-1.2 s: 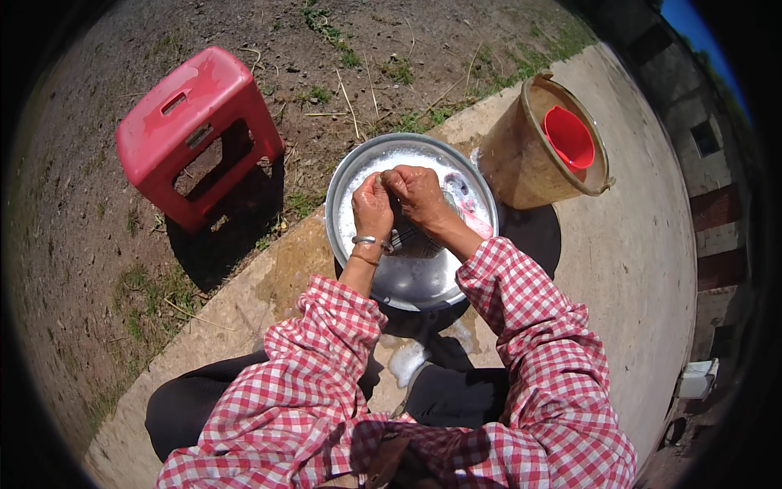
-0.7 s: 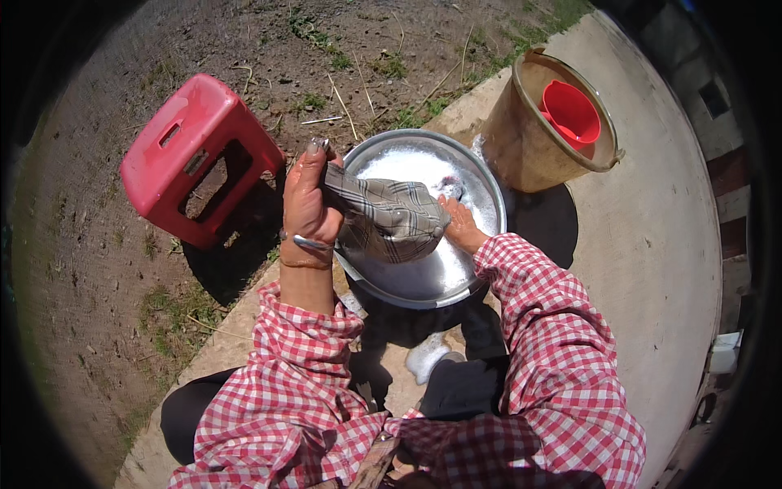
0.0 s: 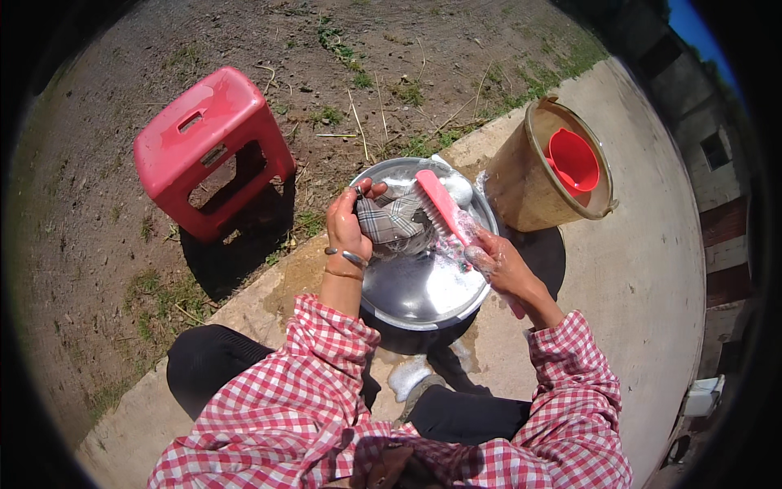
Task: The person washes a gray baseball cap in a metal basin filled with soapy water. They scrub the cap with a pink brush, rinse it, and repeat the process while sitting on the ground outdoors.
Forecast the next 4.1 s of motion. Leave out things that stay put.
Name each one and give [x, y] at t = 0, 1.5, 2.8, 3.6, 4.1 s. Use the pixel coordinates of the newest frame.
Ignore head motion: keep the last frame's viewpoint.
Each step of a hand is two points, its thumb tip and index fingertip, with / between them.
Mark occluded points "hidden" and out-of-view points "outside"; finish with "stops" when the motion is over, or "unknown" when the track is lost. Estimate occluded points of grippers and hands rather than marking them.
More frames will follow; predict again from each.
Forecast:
gray plaid baseball cap: [396, 224] [417, 266] [407, 282] [409, 276] [404, 286]
pink scrub brush: [450, 214] [420, 231] [423, 230] [394, 218] [418, 268]
left hand: [345, 187]/[365, 181] [387, 243]/[394, 239] [378, 225]/[380, 220] [387, 231]/[397, 229] [382, 232]/[391, 228]
right hand: [466, 251]/[460, 224] [415, 237]/[422, 212] [427, 244]/[433, 224] [397, 227]/[404, 212] [423, 279]/[421, 262]

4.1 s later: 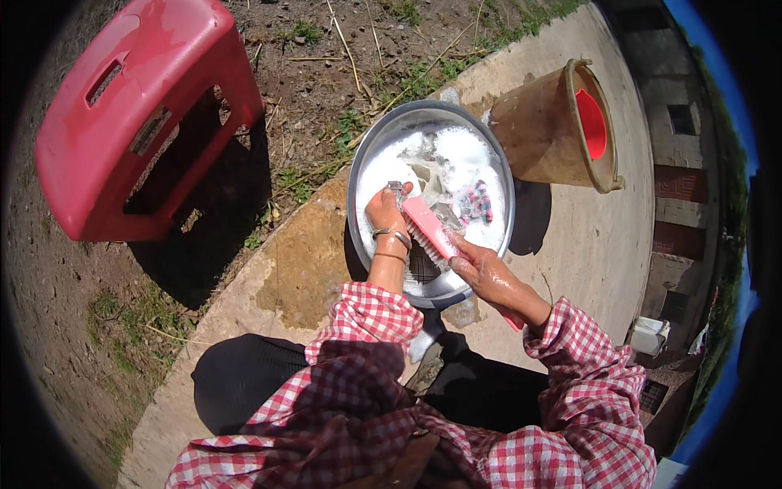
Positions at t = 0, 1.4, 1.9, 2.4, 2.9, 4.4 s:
gray plaid baseball cap: [420, 254] [422, 249] [421, 240] stops
pink scrub brush: [439, 236] [420, 205] [420, 194] [410, 179] [430, 166] [410, 178]
right hand: [452, 254]/[444, 230] [430, 228]/[427, 205] [420, 198]/[422, 173] [423, 201]/[424, 179] [433, 173]/[439, 158] [419, 193]/[421, 170]

